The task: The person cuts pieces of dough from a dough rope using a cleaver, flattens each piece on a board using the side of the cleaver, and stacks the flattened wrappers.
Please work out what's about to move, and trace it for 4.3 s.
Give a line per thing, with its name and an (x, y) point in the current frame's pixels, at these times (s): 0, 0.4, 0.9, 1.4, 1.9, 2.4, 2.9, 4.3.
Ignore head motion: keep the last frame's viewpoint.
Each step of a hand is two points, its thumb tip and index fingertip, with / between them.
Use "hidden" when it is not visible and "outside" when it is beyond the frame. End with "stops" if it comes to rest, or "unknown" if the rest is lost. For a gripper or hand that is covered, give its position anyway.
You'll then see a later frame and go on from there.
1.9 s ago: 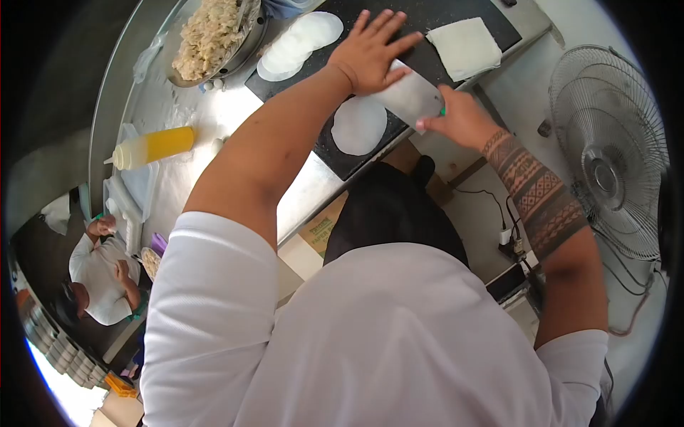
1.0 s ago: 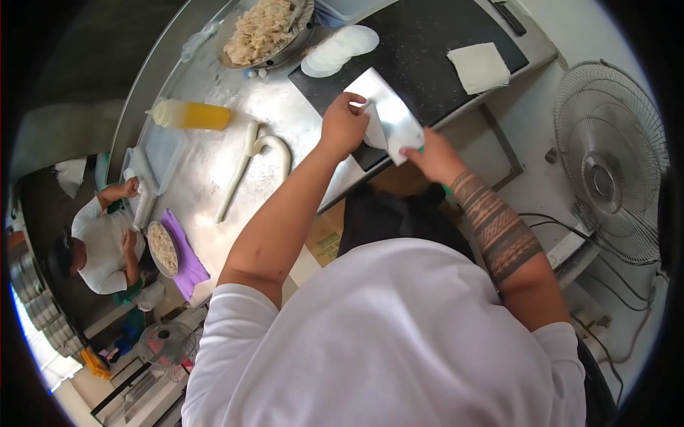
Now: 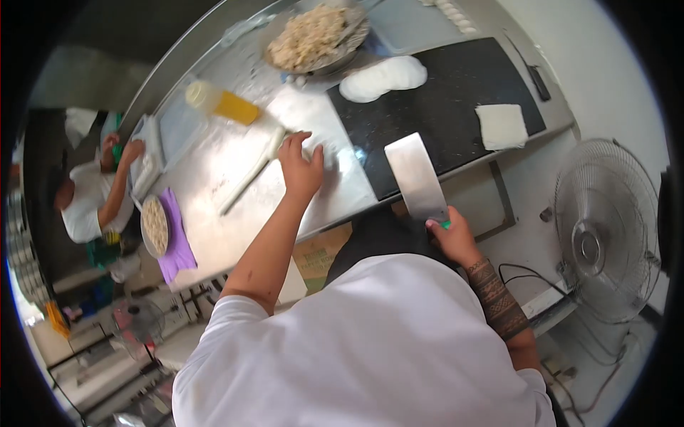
green-handled cleaver: (419, 181) (318, 188) (295, 204) (444, 194) (548, 126) (463, 161) (425, 209) (443, 182)
dough rope: (267, 153) (267, 156) (267, 155) (281, 142) stops
white dough piece: hidden hidden (277, 204) (394, 172) (399, 169) (404, 164) stops
left hand: (319, 149)/(309, 134) (299, 206)/(285, 200) (290, 205)/(279, 201) (393, 175)/(396, 169) (441, 196)/(453, 156) (435, 137)/(425, 97) (431, 202)/(454, 171) (447, 173)/(475, 145)
right hand: (429, 222)/(437, 212) (357, 210)/(357, 199) (334, 221)/(335, 215) (440, 225)/(445, 226) (542, 139)/(536, 144) (460, 197)/(472, 187) (424, 232)/(434, 214) (437, 203)/(453, 191)

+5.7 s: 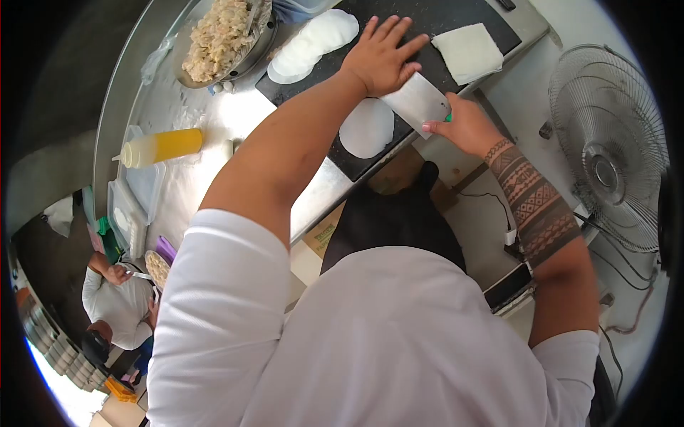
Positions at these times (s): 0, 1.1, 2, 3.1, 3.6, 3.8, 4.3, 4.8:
green-handled cleaver: (418, 104) (385, 154) (383, 80) (273, 207) (410, 155) (450, 131) (494, 16) outside
black-handled knife: (504, 4) (504, 4) (504, 4) (504, 4) (504, 4) (504, 4) (504, 4) outside
dough rope: (237, 144) (237, 144) (228, 170) (232, 164) stops
white dough piece: (367, 128) (352, 99) (348, 24) stops
white dough piece: hidden hidden hidden (264, 204) (322, 160) (371, 136) stops
left hand: (417, 66)/(427, 37) (341, 90)/(352, 66) (267, 159)/(253, 156) (269, 210)/(259, 205) (324, 165)/(319, 151) (366, 136)/(369, 127) (454, 96)/(431, 65) (439, 1)/(420, 3)
right hand: (427, 126)/(445, 111) (397, 194)/(415, 183) (422, 109)/(416, 100) (312, 214)/(308, 205) (422, 193)/(421, 186) (454, 171)/(455, 165) (490, 53)/(484, 42) outside

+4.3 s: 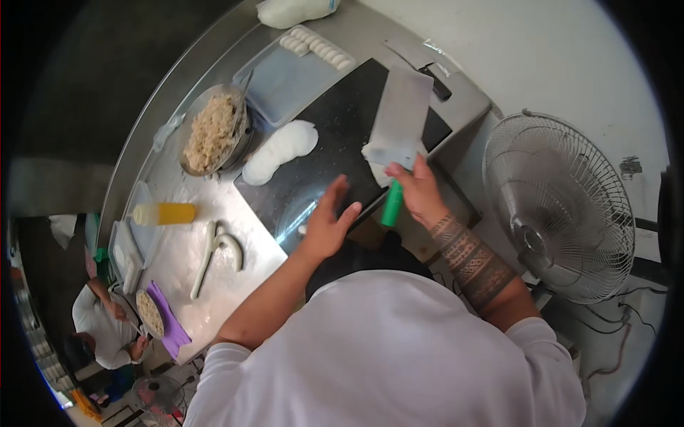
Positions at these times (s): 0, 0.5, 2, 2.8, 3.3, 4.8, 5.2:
green-handled cleaver: (399, 126) (365, 84) (397, 56) (382, 60) (378, 60) (372, 58) (339, 87)
black-handled knife: (426, 72) (415, 61) (398, 66) (436, 63) (404, 77) (421, 61) (435, 90)
left hand: (356, 205)/(345, 180) (354, 122)/(347, 121) (371, 69)/(363, 73) (352, 67)/(346, 74) (337, 59)/(337, 69) (331, 64)/(333, 73) (308, 131)/(313, 135)
right hand: (390, 163)/(392, 151) (428, 84)/(431, 74) (422, 80)/(422, 80) (444, 81)/(440, 88) (419, 97)/(419, 94) (428, 82)/(433, 77) (391, 95)/(389, 101)

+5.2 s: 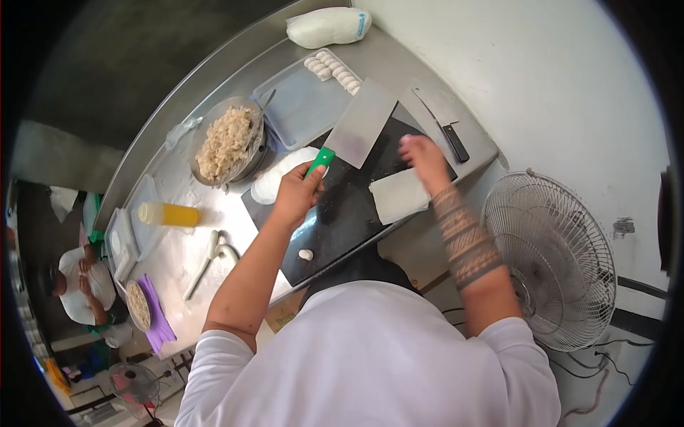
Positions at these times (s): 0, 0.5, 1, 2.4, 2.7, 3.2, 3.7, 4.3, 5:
green-handled cleaver: (358, 126) (373, 196) (320, 246) (363, 289) (385, 236) (387, 225) (330, 287) (327, 253) (328, 269)
white dough piece: (306, 254) hidden hidden (299, 268) hidden hidden hidden (281, 269) (281, 269)
left hand: (323, 166)/(326, 168) (327, 252)/(328, 238) (262, 283)/(266, 267) (303, 265)/(305, 255) (341, 264)/(337, 225) (345, 265)/(346, 226) (333, 280)/(348, 250) (333, 242)/(345, 208) (329, 260)/(347, 230)
right hand: (405, 138)/(402, 143) (425, 162)/(422, 168) (375, 223)/(384, 230) (363, 313)/(367, 314) (388, 267)/(395, 269) (385, 247)/(387, 254) (337, 306)/(343, 288) (329, 275)/(343, 257) (329, 288)/(343, 266)

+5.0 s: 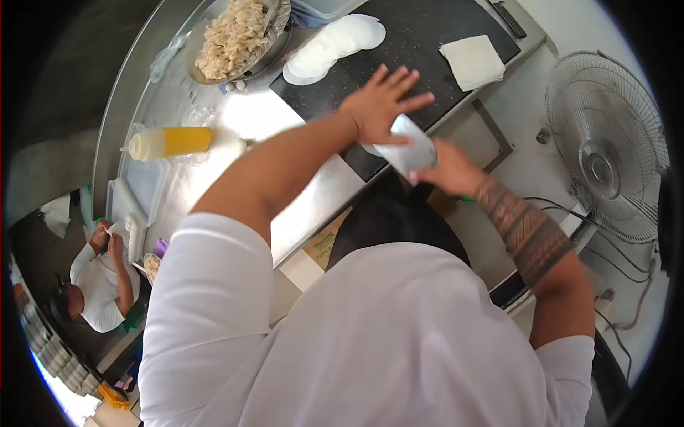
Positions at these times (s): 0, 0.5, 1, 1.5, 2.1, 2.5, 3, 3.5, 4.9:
green-handled cleaver: (409, 151) (417, 122) (426, 112) (434, 111) (450, 100) (388, 151) (413, 162) (311, 176) (504, 57)
dough rope: (240, 147) (240, 147) (240, 147) (240, 147) (240, 147) (240, 147) (240, 147) (233, 177) (242, 156)
white dough piece: (371, 148) (371, 148) (371, 148) (371, 148) (380, 138) (419, 88) (371, 28) stops
left hand: (409, 139)/(431, 96) (420, 108)/(445, 70) (426, 101)/(448, 60) (435, 92)/(450, 59) (371, 117)/(367, 107) (396, 70)/(393, 53) (332, 37)/(329, 29) (289, 200)/(268, 197) (433, 162)/(431, 111)
right hand: (415, 175)/(423, 146) (419, 146)/(432, 124) (428, 137)/(443, 116) (440, 135)/(450, 114) (461, 134)/(469, 121) (408, 185)/(418, 168) (433, 198)/(439, 182) (360, 194)/(356, 179) (506, 102)/(504, 108)

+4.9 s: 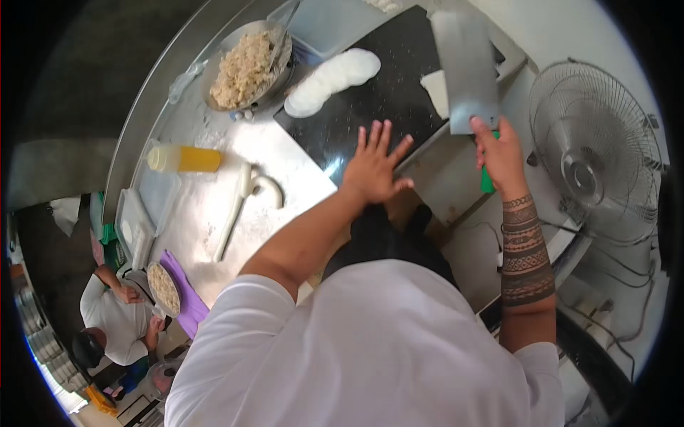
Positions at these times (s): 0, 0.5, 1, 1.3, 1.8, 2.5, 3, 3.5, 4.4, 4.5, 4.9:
green-handled cleaver: (469, 80) (421, 140) (405, 196) (391, 156) (398, 158) (400, 141) (407, 135) (408, 136) (397, 126) (380, 138) (391, 182)
white dough piece: hidden (364, 164) (364, 164) (364, 164) (364, 164) (364, 164) (364, 164) (364, 164) (358, 163) (358, 163) (361, 116)
left hand: (415, 184)/(411, 138) (382, 124)/(354, 93) (402, 186)/(415, 148) (389, 141)/(398, 105) (398, 146)/(411, 109) (401, 128)/(417, 92) (406, 120)/(419, 84) (407, 120)/(418, 87) (354, 153)/(345, 142) (354, 152)/(347, 141) (364, 120)/(356, 98)
right hand: (473, 120)/(474, 127) (434, 174)/(442, 164) (413, 218)/(418, 199) (401, 172)/(411, 151) (406, 175)/(415, 154) (406, 162)/(417, 143) (415, 156)/(426, 137) (414, 155)/(423, 138) (417, 156)/(426, 144) (402, 167)/(412, 154) (418, 212)/(425, 198)

